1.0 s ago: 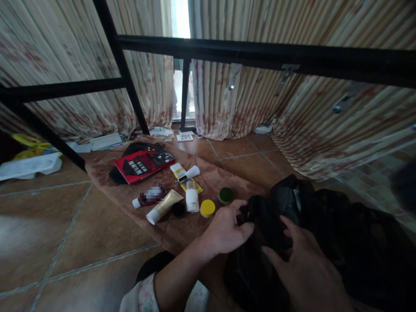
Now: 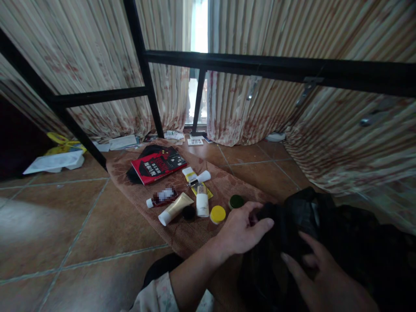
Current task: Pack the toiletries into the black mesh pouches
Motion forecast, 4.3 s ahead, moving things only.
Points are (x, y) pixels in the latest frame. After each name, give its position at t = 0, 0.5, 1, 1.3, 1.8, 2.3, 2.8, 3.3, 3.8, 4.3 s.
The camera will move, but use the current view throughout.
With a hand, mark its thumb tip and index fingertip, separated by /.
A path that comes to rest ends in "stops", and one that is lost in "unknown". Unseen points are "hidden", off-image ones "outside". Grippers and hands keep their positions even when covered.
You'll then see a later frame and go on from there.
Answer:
white conical bottle with silver cap: (202, 178) (202, 178) (202, 178) (202, 178) (202, 178) (204, 175) (207, 176) (226, 200) (235, 212) (237, 213)
left hand: (271, 222)/(265, 208) (255, 212)/(256, 202) (257, 218)/(260, 209) (259, 222)/(263, 214) (195, 184)/(196, 176) (195, 180)/(194, 176) (213, 177)/(212, 168) (229, 178)/(229, 169) (240, 188)/(247, 178) (243, 188)/(250, 182)

